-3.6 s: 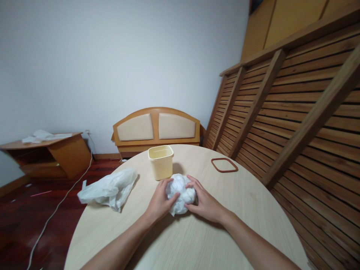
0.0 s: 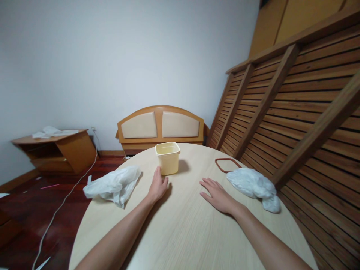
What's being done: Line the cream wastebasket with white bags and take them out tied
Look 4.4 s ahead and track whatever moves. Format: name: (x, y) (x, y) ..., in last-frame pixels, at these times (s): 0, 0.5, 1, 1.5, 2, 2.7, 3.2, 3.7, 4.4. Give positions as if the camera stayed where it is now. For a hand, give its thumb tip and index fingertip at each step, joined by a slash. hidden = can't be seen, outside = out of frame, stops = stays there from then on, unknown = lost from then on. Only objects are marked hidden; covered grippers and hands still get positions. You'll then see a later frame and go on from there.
loose white plastic bag: (114, 184) (109, 186) (140, 187) (184, 193) (188, 195) (176, 191) (179, 186) (184, 189) (182, 197)
left hand: (167, 177)/(163, 165) (139, 178)/(134, 172) (167, 190)/(165, 184) (179, 207)/(185, 187) (173, 186)/(174, 189) (164, 171)/(163, 177) (165, 180)/(166, 176) (175, 191)/(178, 183) (161, 175)/(163, 176)
right hand: (201, 193)/(199, 183) (200, 193)/(200, 183) (201, 193)/(199, 183) (197, 196)/(191, 187) (207, 178)/(204, 175) (184, 242)/(182, 213) (199, 187)/(196, 190) (208, 177)/(206, 182) (209, 175)/(210, 172)

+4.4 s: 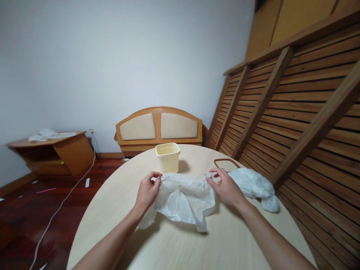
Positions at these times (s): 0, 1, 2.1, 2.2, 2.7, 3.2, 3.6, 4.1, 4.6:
loose white plastic bag: (181, 199) (177, 198) (170, 203) (170, 203) (172, 198) (173, 199) (174, 200) (180, 197) (172, 198)
left hand: (160, 177)/(162, 177) (167, 184)/(170, 184) (155, 171)/(157, 174) (155, 171)/(156, 173) (148, 168)/(149, 170) (151, 172)/(151, 168) (157, 180)/(161, 176) (178, 201)/(178, 189) (170, 188)/(172, 188)
right hand: (208, 176)/(209, 173) (206, 186)/(203, 167) (203, 185)/(209, 189) (200, 190)/(208, 192) (214, 179)/(215, 182) (208, 183)/(208, 185) (206, 212)/(195, 205) (211, 187)/(205, 189) (216, 178)/(211, 177)

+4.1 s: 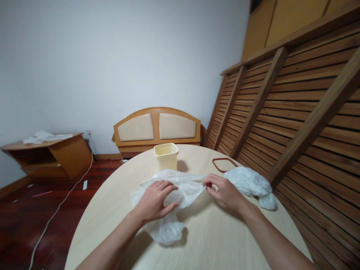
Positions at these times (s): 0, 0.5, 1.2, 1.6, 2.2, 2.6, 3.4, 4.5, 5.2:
loose white plastic bag: (178, 197) (170, 198) (163, 206) (168, 209) (173, 208) (177, 210) (179, 220) (196, 221) (191, 224)
left hand: (176, 201)/(176, 190) (168, 188)/(170, 189) (161, 177)/(162, 178) (171, 190)/(169, 181) (159, 177)/(161, 180) (159, 175)/(161, 178) (178, 199)/(179, 193) (163, 182)/(161, 179) (180, 194)/(180, 186)
right hand: (209, 187)/(203, 188) (214, 178)/(209, 176) (212, 181)/(208, 179) (218, 175)/(217, 176) (223, 172)/(221, 170) (223, 171)/(220, 165) (195, 189)/(192, 191) (212, 175)/(212, 176) (193, 193)/(192, 177)

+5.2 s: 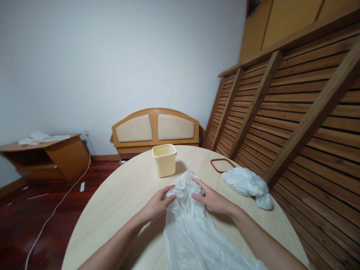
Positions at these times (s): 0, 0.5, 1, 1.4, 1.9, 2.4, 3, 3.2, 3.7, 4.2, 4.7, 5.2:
loose white plastic bag: (190, 225) (184, 230) (186, 229) (185, 231) (197, 222) (196, 208) (189, 189) (190, 188) (186, 191) (186, 196) (188, 195) (195, 181)
left hand: (178, 195)/(178, 187) (184, 197)/(186, 195) (187, 202)/(184, 186) (186, 203)/(185, 204) (192, 217)/(175, 183) (175, 200)/(174, 183) (184, 213)/(179, 182) (180, 213)/(176, 184) (179, 214)/(178, 189) (177, 217)/(175, 182) (163, 197)/(167, 193) (171, 187)/(175, 172)
right hand: (192, 194)/(190, 178) (182, 205)/(181, 183) (189, 204)/(183, 187) (185, 212)/(184, 177) (205, 172)/(207, 172) (217, 166)/(217, 164) (214, 178)/(213, 174) (218, 179)/(215, 171) (193, 207)/(192, 177) (196, 209)/(187, 194) (204, 200)/(192, 186) (203, 181)/(196, 166)

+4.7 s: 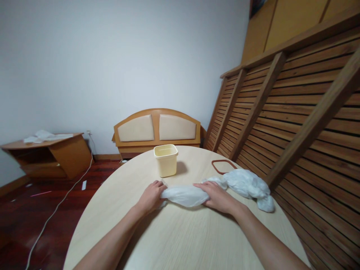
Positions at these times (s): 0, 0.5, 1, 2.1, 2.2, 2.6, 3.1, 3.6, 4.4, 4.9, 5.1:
loose white plastic bag: (188, 195) (196, 181) (197, 148) (211, 157) (210, 160) (208, 168) (199, 171) (201, 186) (205, 195) (187, 192) (186, 193)
cream wastebasket: (166, 160) (166, 160) (165, 161) (184, 179) stops
left hand: (163, 197)/(168, 193) (172, 187)/(176, 173) (161, 157)/(161, 156) (184, 164)/(181, 148) (183, 164)/(182, 153) (182, 166)/(179, 148) (181, 164)/(182, 164) (174, 162)/(174, 161) (199, 201)/(206, 189) (176, 163)/(175, 165) (176, 164)/(175, 166)
right hand: (205, 200)/(193, 186) (204, 181)/(197, 166) (200, 136)/(198, 132) (212, 147)/(200, 141) (211, 149)/(200, 143) (203, 159)/(194, 155) (198, 173)/(191, 157) (201, 178)/(194, 157) (192, 170)/(196, 172) (196, 158)/(192, 167) (192, 177)/(191, 171)

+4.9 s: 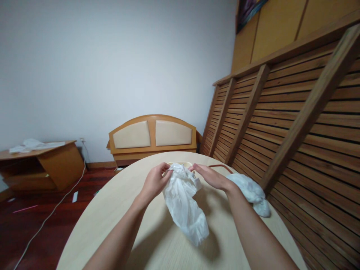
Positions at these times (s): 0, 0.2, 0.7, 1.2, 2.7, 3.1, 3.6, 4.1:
loose white plastic bag: (184, 201) (183, 202) (178, 210) (178, 210) (177, 213) (182, 198) (181, 211) (185, 200)
left hand: (172, 171)/(172, 173) (172, 172)/(172, 173) (170, 176)/(166, 182) (169, 170)/(164, 177) (164, 169)/(165, 168) (163, 172)/(163, 172) (163, 172)/(161, 173) (162, 175)/(161, 172)
right hand: (192, 165)/(188, 175) (188, 185)/(188, 178) (192, 193)/(192, 186) (202, 182)/(199, 183) (198, 183)/(207, 192) (201, 157)/(202, 159) (193, 187)/(191, 174) (199, 162)/(196, 162)

